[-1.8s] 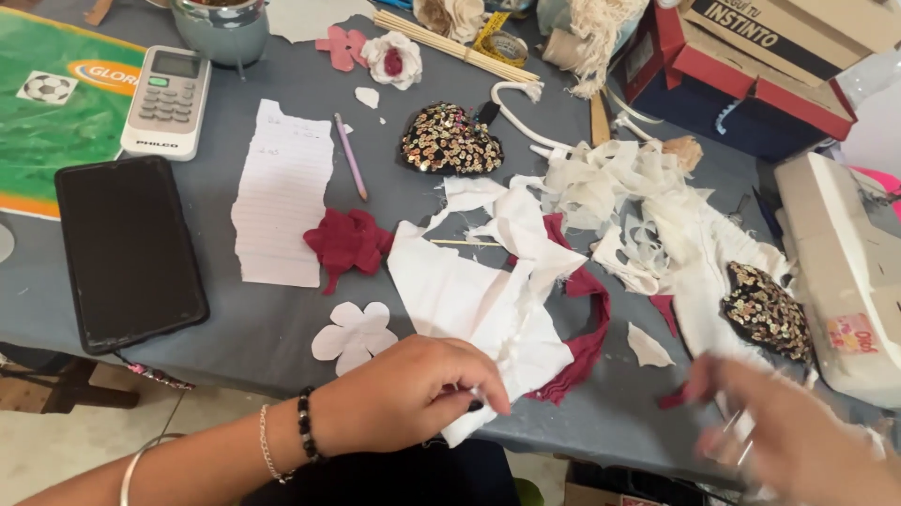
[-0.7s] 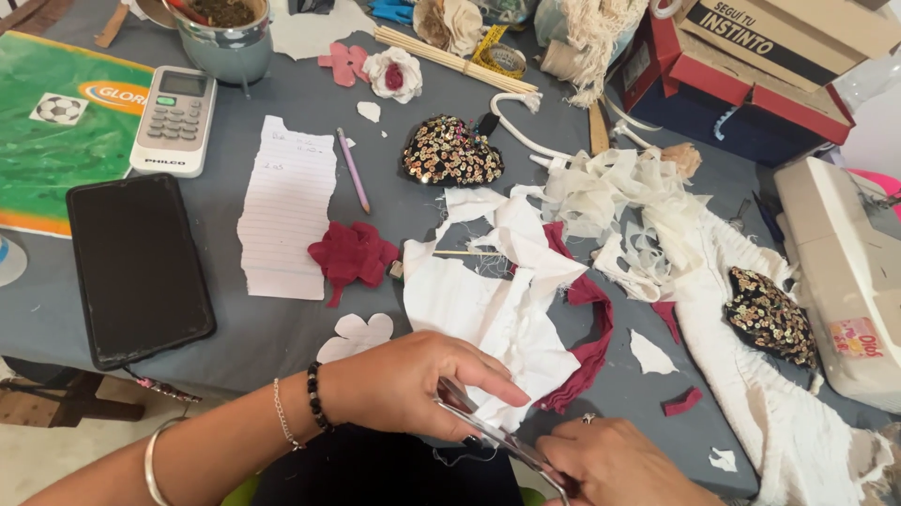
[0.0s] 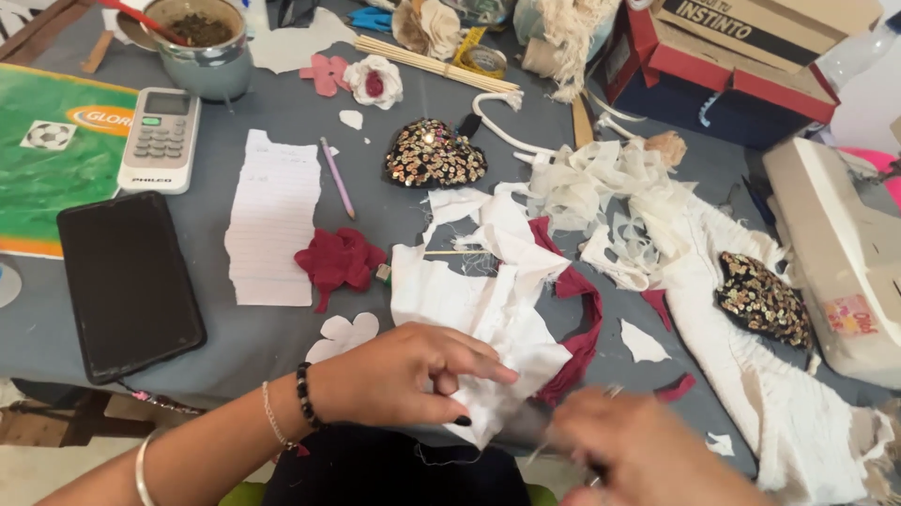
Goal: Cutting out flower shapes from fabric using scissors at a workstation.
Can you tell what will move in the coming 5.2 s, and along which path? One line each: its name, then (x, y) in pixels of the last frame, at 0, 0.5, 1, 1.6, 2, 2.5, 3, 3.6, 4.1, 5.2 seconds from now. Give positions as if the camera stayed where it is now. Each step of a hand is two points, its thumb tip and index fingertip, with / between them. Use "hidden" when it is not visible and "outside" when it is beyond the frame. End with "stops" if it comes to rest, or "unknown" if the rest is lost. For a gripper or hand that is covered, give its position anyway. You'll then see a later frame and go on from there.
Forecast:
metal scissors: (552, 430) (650, 276) (661, 299) stops
white fabric piece: (472, 316) (488, 342) (536, 308) (544, 292) (555, 273) (617, 277) (594, 228) (492, 354) (511, 309) (550, 272)
small white fabric scrap: hidden hidden hidden (797, 111) (745, 144) hidden hidden hidden hidden hidden
left hand: (460, 411)/(508, 382) (611, 246)/(627, 233) (671, 243)/(702, 243) (503, 283)/(524, 272) (487, 238)/(485, 262) (727, 164)/(701, 159) (578, 110)/(533, 164) (395, 427)/(412, 399) (470, 363)/(490, 362) (459, 300)/(495, 276)
right hand: (555, 494)/(558, 458) (662, 314)/(670, 313) (636, 263)/(682, 181) (778, 121)/(734, 123) (736, 162)/(717, 148) (669, 293)/(685, 148) (704, 207)/(704, 189) (560, 451)/(533, 436) (534, 492)/(505, 431) (639, 254)/(626, 240)

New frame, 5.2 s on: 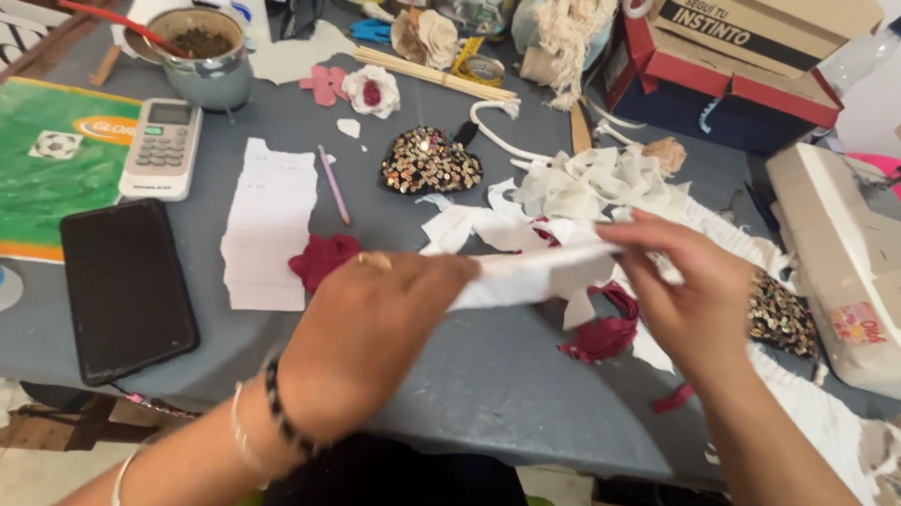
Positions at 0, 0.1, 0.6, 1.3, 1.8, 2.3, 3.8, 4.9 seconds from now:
white fabric piece: (528, 274) (538, 273) (476, 360) (482, 349) stops
white paper flower template: (339, 361) (339, 361) (339, 361) (339, 361) (345, 344) (530, 438) (531, 386) (512, 402)
left hand: (436, 303)/(472, 278) (442, 340)/(472, 312) (410, 467)/(420, 443) (319, 410)/(322, 368) (292, 394)/(363, 356) (505, 401)/(542, 356) (528, 435)/(534, 407) (414, 459)/(420, 441)
right hand: (622, 257)/(607, 243) (641, 305)/(625, 290) (540, 466)/(518, 436) (460, 503)/(459, 444) (551, 468)/(553, 425) (563, 461)/(566, 453) (471, 303)/(480, 276) (522, 464)/(511, 423)

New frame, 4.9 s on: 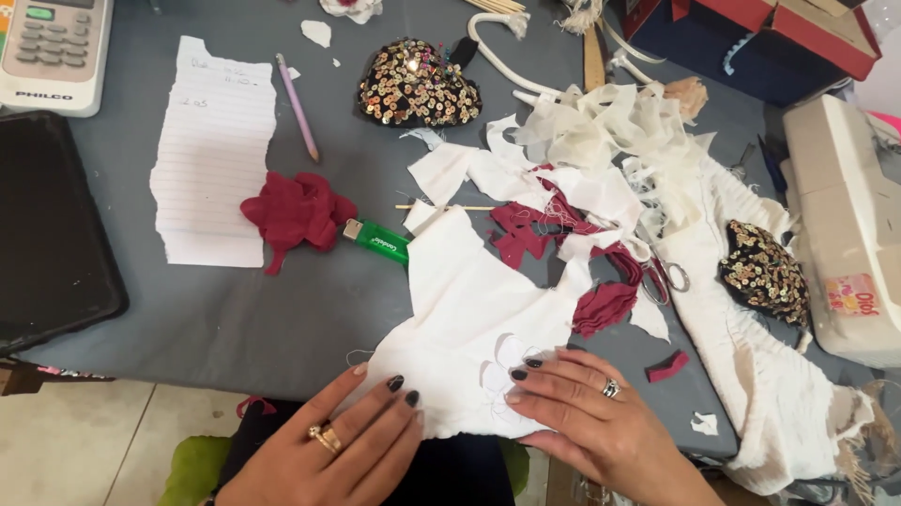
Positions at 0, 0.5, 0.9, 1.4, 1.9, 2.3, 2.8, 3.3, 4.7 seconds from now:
white fabric piece: (472, 330) (466, 333) (535, 309) (551, 335) (543, 343) (524, 335) (528, 314) (524, 314) (523, 322)
left hand: (410, 447)/(416, 425) (355, 419)/(376, 408) (583, 421)/(585, 399) (590, 442)/(601, 415) (512, 429)/(512, 415) (465, 422)/(473, 405) (549, 424)/(549, 365) (492, 367)/(516, 325) (492, 424)/(494, 403)
right hand: (522, 440)/(515, 401) (531, 434)/(520, 398) (563, 449)/(552, 420) (576, 447)/(612, 436) (566, 430)/(570, 411) (546, 434)/(540, 421) (580, 428)/(561, 408) (529, 369)/(552, 354) (536, 374)/(530, 352)

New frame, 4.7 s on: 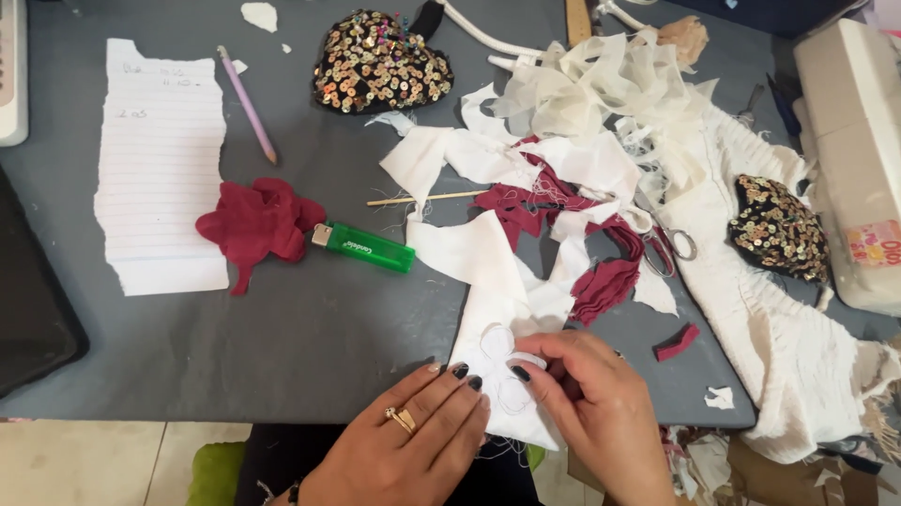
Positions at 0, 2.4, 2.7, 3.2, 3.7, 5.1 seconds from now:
white paper flower template: (507, 365) (518, 382) (518, 382) (518, 382) (496, 357) (510, 362)
left hand: (483, 435)/(484, 413) (504, 433)/(519, 388) (495, 442)/(503, 386) (484, 414)/(490, 402) (474, 381)/(460, 334) (490, 369)/(468, 331)

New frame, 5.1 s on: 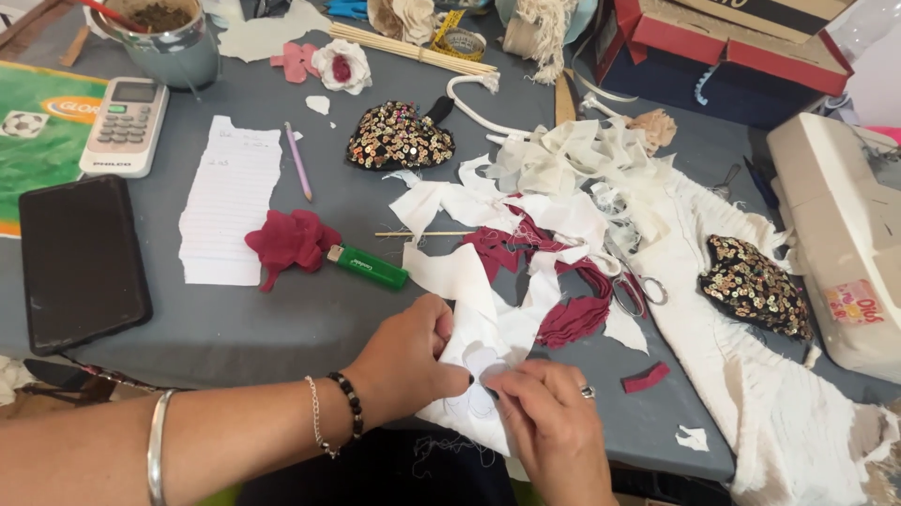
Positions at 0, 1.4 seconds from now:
white fabric piece: (481, 326) (462, 334)

